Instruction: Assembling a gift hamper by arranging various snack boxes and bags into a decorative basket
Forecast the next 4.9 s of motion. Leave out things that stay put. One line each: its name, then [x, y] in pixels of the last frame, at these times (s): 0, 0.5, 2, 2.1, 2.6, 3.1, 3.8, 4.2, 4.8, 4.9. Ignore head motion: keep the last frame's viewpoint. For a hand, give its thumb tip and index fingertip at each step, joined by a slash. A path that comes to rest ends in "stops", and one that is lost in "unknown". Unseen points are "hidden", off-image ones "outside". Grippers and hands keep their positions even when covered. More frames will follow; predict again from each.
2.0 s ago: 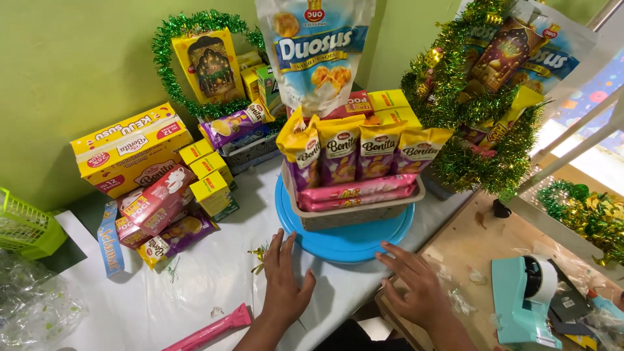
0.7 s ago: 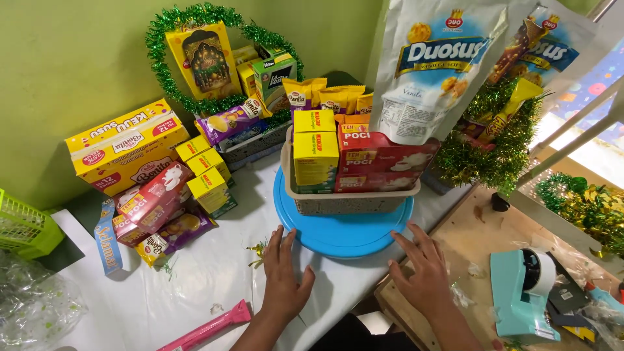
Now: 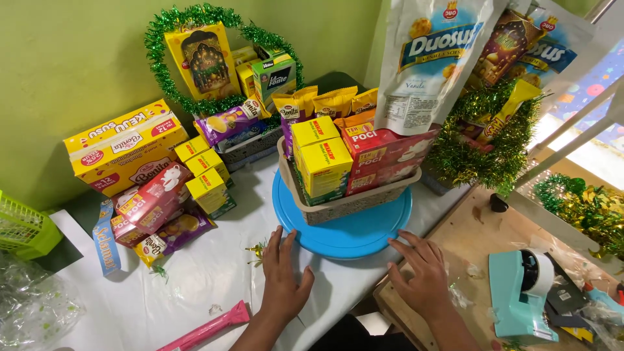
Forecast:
white and blue Duosus snack pouch: [431, 56] [435, 58] [319, 38] [325, 35] [392, 49] [429, 58] [432, 70] [426, 92] stops
left hand: [307, 268]/[297, 233] [307, 268]/[297, 233] [315, 282]/[323, 252] [316, 283]/[325, 255] [316, 282]/[325, 254] [320, 286]/[329, 258] [319, 286]/[325, 257] [395, 321]/[400, 286] [534, 343]/[536, 321] [535, 341]/[536, 320]
right hand: [391, 262]/[390, 240] [386, 266]/[382, 247] [376, 276]/[372, 256] [382, 265]/[381, 243] [376, 269]/[374, 250] [372, 273]/[369, 253] [392, 285]/[387, 269] [579, 326]/[574, 313] [546, 317]/[541, 319] [540, 315]/[538, 318]

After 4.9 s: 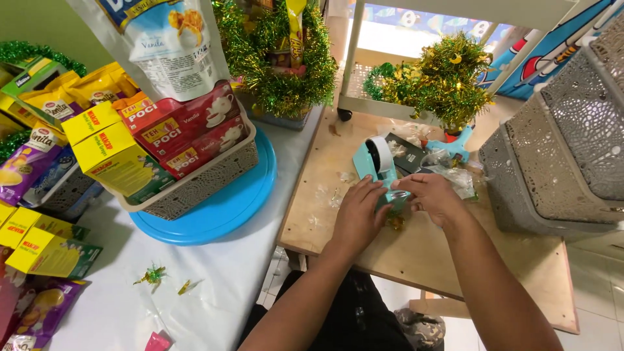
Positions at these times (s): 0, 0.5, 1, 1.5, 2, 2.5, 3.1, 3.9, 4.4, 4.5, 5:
white and blue Duosus snack pouch: [159, 37] [159, 37] [159, 37] [159, 37] [159, 37] [159, 37] [151, 9] [144, 8] [148, 10] [150, 9] [161, 12]
piece of clear tape: hidden hidden [402, 204] [401, 207] [405, 210] [286, 194] [216, 118] [204, 97] [199, 93] stops
left hand: [392, 205]/[387, 190] [393, 206]/[386, 191] [392, 208]/[385, 192] [392, 208]/[384, 191] [375, 206]/[377, 183] [283, 193]/[284, 195] [145, 50]/[68, 1] [146, 56]/[118, 49] [153, 62]/[125, 44] [154, 63]/[127, 46] [167, 64]/[118, 35]
right hand: [394, 184]/[397, 187] [398, 184]/[401, 186] [405, 207]/[411, 214] [402, 210]/[405, 216] [411, 213]/[410, 219] [291, 198]/[293, 204] [210, 121]/[220, 131] [201, 102]/[206, 109] [195, 95]/[202, 108] [193, 91]/[203, 107] [194, 84]/[212, 109]

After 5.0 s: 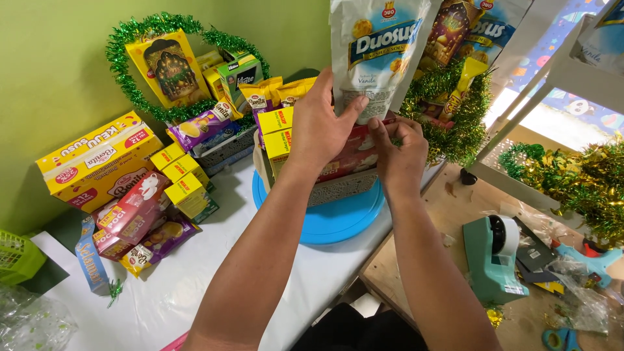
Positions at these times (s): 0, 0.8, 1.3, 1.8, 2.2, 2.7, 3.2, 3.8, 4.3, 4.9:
white and blue Duosus snack pouch: [380, 54] [380, 52] [377, 51] [376, 49] [384, 52] [383, 58] [294, 83] [265, 31] [270, 23] [270, 24]
left hand: [371, 96]/[344, 64] [375, 117]/[343, 83] [372, 111]/[341, 83] [368, 115]/[336, 77] [363, 119]/[329, 51] [319, 129]/[295, 85] [278, 175]/[267, 117] [222, 103]/[225, 74] [239, 89]/[239, 66] [209, 133]/[200, 109]
right hand: [375, 115]/[376, 138] [375, 127]/[386, 145] [376, 123]/[396, 137] [365, 148]/[395, 141] [362, 201]/[387, 172] [357, 236]/[370, 203] [347, 274]/[348, 244] [368, 256]/[368, 236] [368, 255]/[368, 238] [369, 251]/[372, 229]

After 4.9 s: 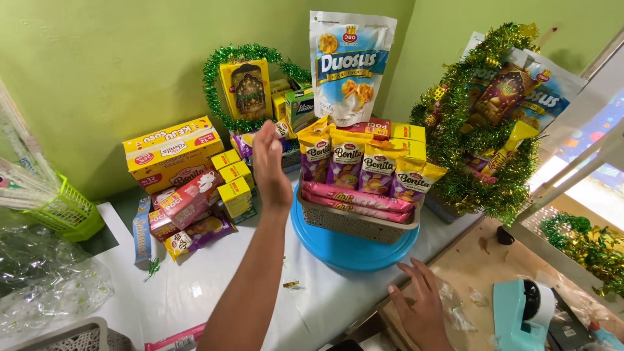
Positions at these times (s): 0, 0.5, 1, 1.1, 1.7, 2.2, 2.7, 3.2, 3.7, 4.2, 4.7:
round blue turntable: [354, 240] [356, 242] [355, 239] [355, 240] [356, 238] [355, 237] [355, 239] [356, 237] [342, 236] stops
white and blue Duosus snack pouch: [348, 67] [350, 65] [388, 62] [399, 65] [443, 99] [402, 127] [331, 106] [332, 77] [351, 82] stops
left hand: [279, 144]/[272, 124] [310, 239]/[298, 214] [316, 240]/[311, 223] [315, 241]/[311, 223] [313, 240]/[310, 223] [314, 241]/[310, 224] [313, 241]/[305, 221] [312, 241]/[300, 219] [308, 241]/[289, 216] [315, 256]/[295, 229] outside/[478, 310]
right hand: [393, 286]/[399, 265] [390, 279]/[404, 245] [373, 288]/[370, 270] [380, 283]/[377, 266] [381, 287]/[377, 262] [387, 280]/[394, 253] [383, 282]/[391, 252] [382, 285]/[388, 253] [380, 289]/[379, 258] [543, 317]/[543, 301] outside

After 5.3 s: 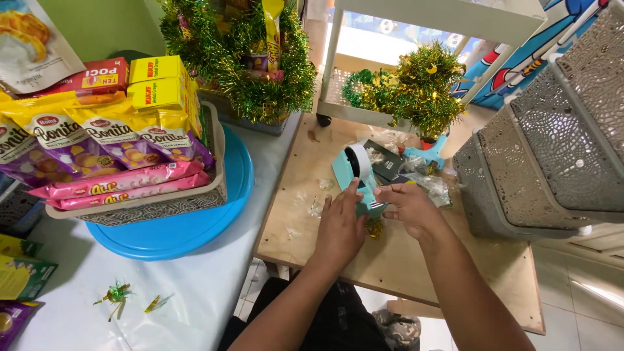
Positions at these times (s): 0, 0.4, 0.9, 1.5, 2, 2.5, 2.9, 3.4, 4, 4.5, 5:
round blue turntable: [174, 221] [174, 221] [174, 221] [174, 221] [174, 221] [174, 221] [174, 221] [179, 215] [119, 215] [127, 217] [127, 217]
beige basket filled with snacks: [132, 166] [132, 166] [132, 166] [132, 166] [132, 166] [132, 166] [132, 166] [152, 164] [100, 161] stops
white and blue Duosus snack pouch: [27, 39] [27, 39] [27, 39] [27, 39] [27, 39] [27, 39] [27, 39] [10, 3] outside [6, 86] [15, 85]
piece of clear tape: hidden [380, 204] [381, 211] [330, 209] [147, 224] [127, 230] [124, 122] [87, 38] [27, 72] [38, 98] hidden
left hand: [365, 216]/[356, 180] [365, 214]/[374, 186] [363, 217]/[369, 187] [329, 220]/[300, 177] [156, 239]/[97, 200] [109, 243]/[40, 212] [32, 239]/[28, 231] [151, 253]/[146, 231] outside outside outside
right hand: [374, 192]/[377, 195] [377, 204]/[383, 213] [377, 215]/[380, 222] [351, 217]/[337, 203] [173, 246]/[160, 204] [146, 221]/[152, 214] [127, 119]/[141, 127] [86, 34]/[100, 42] [24, 69]/[41, 72] [41, 101]/[43, 100] [26, 127]/[29, 125]

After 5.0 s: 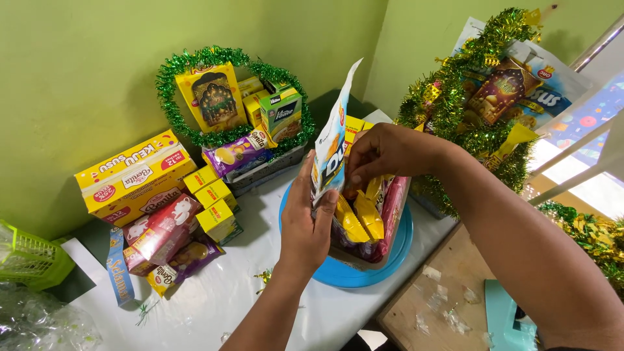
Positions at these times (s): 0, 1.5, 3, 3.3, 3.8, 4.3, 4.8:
white and blue Duosus snack pouch: [331, 141] [334, 145] [335, 145] [330, 141] [328, 133] [321, 115] [336, 83]
left hand: [331, 189]/[308, 150] [329, 187]/[311, 149] [328, 188]/[312, 152] [326, 188]/[307, 153] [276, 233]/[264, 211] [300, 275]/[291, 251] [308, 274]/[300, 251]
right hand: [347, 188]/[344, 184] [344, 186]/[352, 168] [341, 187]/[350, 170] [343, 178]/[353, 164] [445, 207]/[455, 200] [399, 280]/[400, 254] [399, 293]/[399, 276]

